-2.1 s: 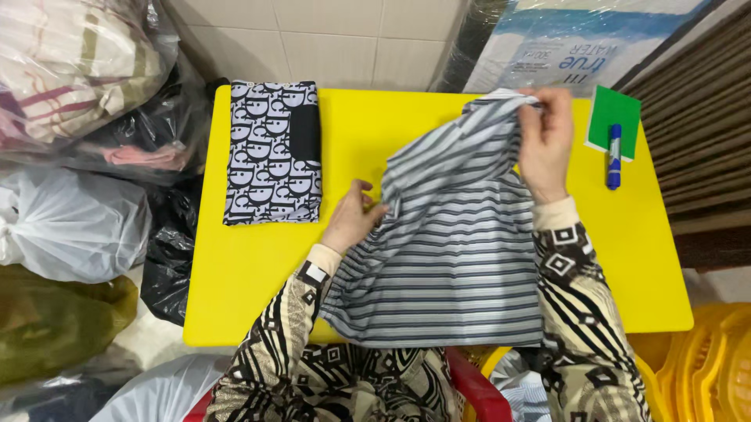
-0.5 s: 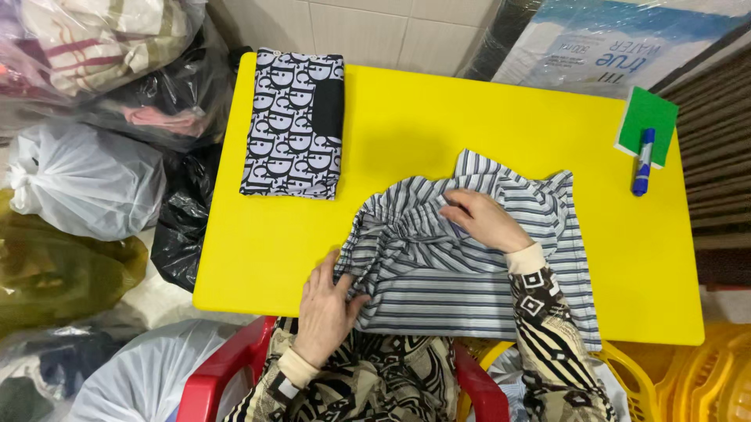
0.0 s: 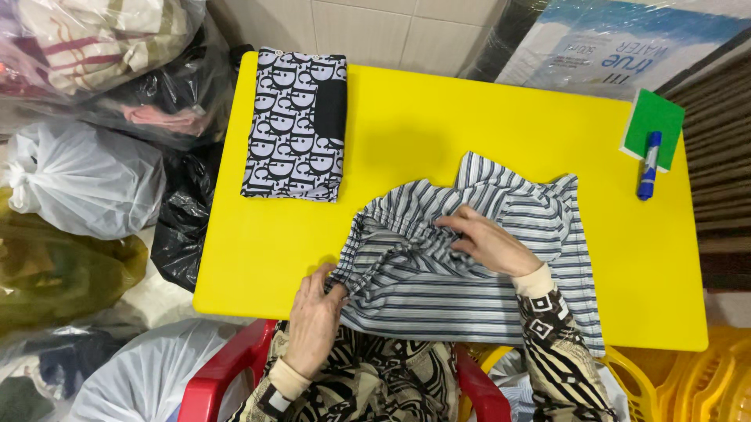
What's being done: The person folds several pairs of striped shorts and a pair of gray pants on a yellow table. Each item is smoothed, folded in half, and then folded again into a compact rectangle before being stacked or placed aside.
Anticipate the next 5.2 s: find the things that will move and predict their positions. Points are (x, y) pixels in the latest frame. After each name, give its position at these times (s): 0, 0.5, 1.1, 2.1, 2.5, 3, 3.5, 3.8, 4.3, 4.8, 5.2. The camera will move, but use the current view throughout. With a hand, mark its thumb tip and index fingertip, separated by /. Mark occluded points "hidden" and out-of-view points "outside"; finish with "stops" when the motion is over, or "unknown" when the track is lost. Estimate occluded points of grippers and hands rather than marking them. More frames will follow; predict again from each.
blue-gray striped shorts: (464, 264) (446, 255) (439, 236) (457, 266) (458, 240) (466, 193) (460, 203) (444, 244) (454, 237) (448, 236) (456, 241)
left hand: (344, 303)/(340, 296) (323, 305)/(322, 296) (374, 227)/(355, 227) (349, 247)/(322, 210) (334, 184)/(332, 172) (345, 94)/(340, 89) (364, 284)/(381, 273) (332, 333)/(339, 324) (474, 261)/(474, 236) (504, 258)/(512, 253) (519, 265)/(529, 255)
right hand: (451, 249)/(440, 226) (440, 182)/(442, 178) (500, 144)/(494, 137) (544, 199)/(543, 195) (523, 134)/(520, 134) (556, 36)/(566, 26) (539, 264)/(554, 249) (560, 283)/(572, 283) (591, 210)/(602, 212) (581, 304)/(583, 300) (570, 344)/(584, 342)

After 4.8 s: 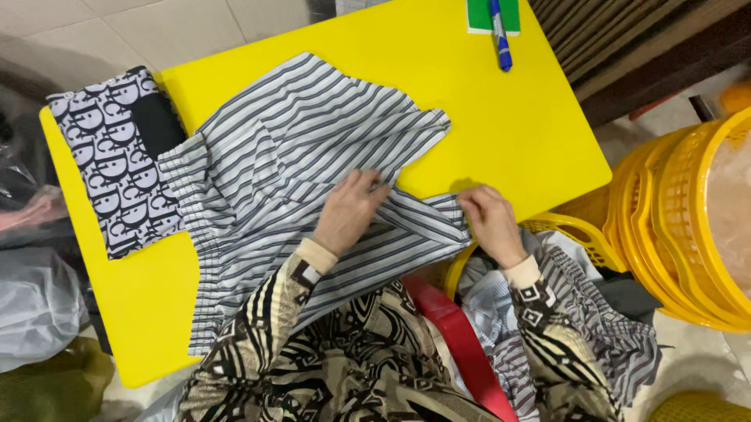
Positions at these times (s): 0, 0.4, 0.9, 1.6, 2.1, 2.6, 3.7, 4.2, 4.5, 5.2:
blue-gray striped shorts: (311, 199) (310, 203) (311, 202) (329, 201) (348, 200) (336, 201) (327, 204) (326, 215) (314, 231) (329, 229)
left hand: (375, 194)/(381, 186) (382, 195)/(388, 182) (430, 186)/(432, 181) (447, 169)/(450, 161) (221, 230)/(216, 232) (252, 246)/(210, 244) (406, 200)/(408, 184) (413, 211)/(408, 182) (401, 201)/(415, 180) (265, 254)/(226, 247)
right hand: (460, 203)/(461, 198) (461, 245)/(471, 237) (457, 242)/(459, 234) (471, 186)/(467, 176) (484, 167)/(486, 159) (463, 175)/(467, 166) (481, 181)/(486, 169) (513, 174)/(520, 160) (477, 169)/(488, 127) (420, 200)/(421, 193)

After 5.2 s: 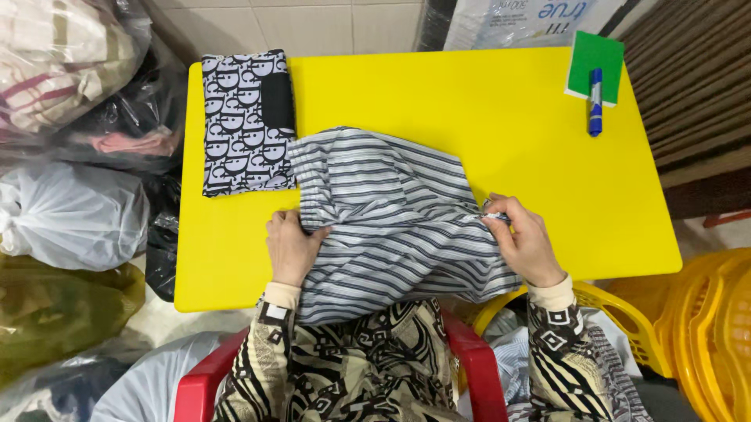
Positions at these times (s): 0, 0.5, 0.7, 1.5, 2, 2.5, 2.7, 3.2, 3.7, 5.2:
blue-gray striped shorts: (393, 223) (412, 243) (430, 223) (430, 190) (423, 209) (415, 203) (419, 201) (420, 202) (424, 202) (428, 207)
left hand: (327, 230)/(298, 213) (308, 253)/(305, 206) (295, 174)/(284, 156) (305, 228)/(313, 221) (344, 174)/(342, 161) (344, 162)/(345, 139) (345, 160)/(346, 141) (343, 162)/(337, 147) (397, 152)/(396, 127) (485, 156)/(494, 145)
right hand: (488, 219)/(491, 213) (571, 198)/(578, 198) (561, 160)/(594, 151) (493, 261)/(482, 249) (488, 149)/(485, 134) (471, 159)/(466, 150) (485, 167)/(475, 153) (511, 165)/(512, 154) (514, 162)/(534, 166) (512, 162)/(512, 146)

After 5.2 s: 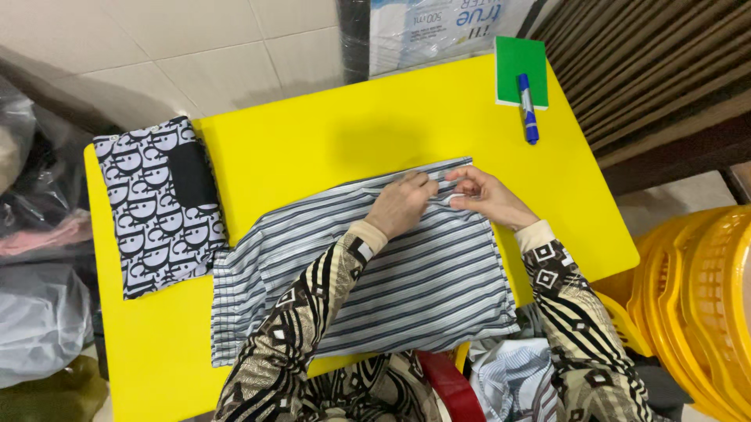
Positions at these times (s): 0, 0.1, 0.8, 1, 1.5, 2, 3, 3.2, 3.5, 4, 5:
blue-gray striped shorts: (375, 270) (377, 270) (377, 265) (379, 263) (379, 267) (376, 267) (380, 267) (383, 269) (377, 268) (375, 265) (368, 245)
left hand: (425, 202)/(432, 192) (425, 200)/(433, 190) (435, 197)/(439, 201) (433, 214)/(436, 212) (432, 213)/(431, 190) (422, 220)/(419, 192) (467, 175)/(459, 159) (477, 176)/(480, 165) (430, 193)/(426, 178) (319, 220)/(307, 211) (294, 200)/(291, 174)
right hand: (454, 205)/(451, 187) (453, 207)/(448, 188) (475, 188)/(472, 179) (471, 197)/(470, 188) (450, 213)/(454, 201) (466, 213)/(478, 209) (483, 206)/(496, 185) (486, 202)/(515, 170) (471, 184)/(478, 178) (460, 179)/(481, 179) (476, 175)/(488, 145)

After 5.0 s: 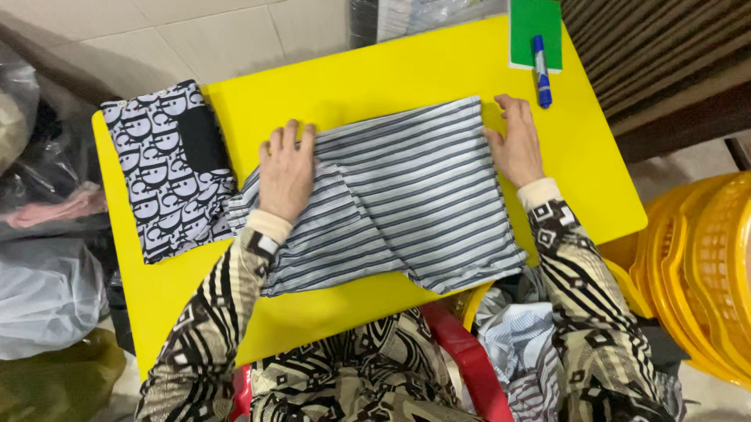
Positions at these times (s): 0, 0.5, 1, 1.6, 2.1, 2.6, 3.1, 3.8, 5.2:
blue-gray striped shorts: (381, 202) (373, 207) (374, 211) (373, 214) (368, 203) (361, 200) (366, 199) (386, 264) (425, 215)
left hand: (309, 158)/(306, 130) (345, 294)/(357, 272) (322, 302)/(328, 284) (453, 294)/(450, 286) (427, 220)/(422, 214) (378, 240)/(371, 219) (240, 246)/(214, 236) (274, 382)/(297, 354) (367, 184)/(354, 178)
right hand: (487, 132)/(500, 101) (495, 293)/(489, 266) (506, 295)/(499, 269) (523, 274)/(510, 262) (501, 200)/(497, 181) (471, 221)/(477, 209) (251, 328)/(248, 284) (369, 401)/(338, 362) (455, 250)/(481, 216)

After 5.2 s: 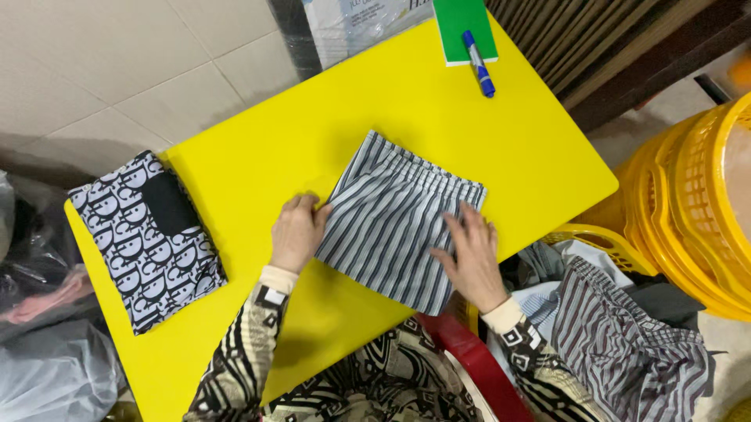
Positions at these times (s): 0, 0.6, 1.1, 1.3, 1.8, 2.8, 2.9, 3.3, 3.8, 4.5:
blue-gray striped shorts: (399, 223) (398, 225) (403, 174) (396, 147) (381, 111) (375, 96) (371, 104) stops
maroon and gray striped shorts: (622, 340) (622, 340) (622, 340) (622, 340) (622, 340) (622, 340) (622, 340) (622, 340) (643, 388) (612, 378)
left hand: (330, 208)/(317, 205) (382, 170)/(358, 132) (345, 137)/(328, 88) (335, 112)/(315, 64) (321, 72)/(287, 27) (386, 174)/(376, 139) (380, 181)/(367, 146) (407, 274)/(389, 236) (526, 350)/(533, 324) (542, 326)/(552, 312)
right hand: (431, 252)/(448, 213) (456, 189)/(477, 180) (427, 107)/(433, 89) (412, 70)/(417, 48) (393, 28)/outside (414, 149)/(421, 114) (415, 152)/(422, 117) (452, 242)/(472, 210) (544, 326)/(574, 316) (529, 364)/(565, 324)

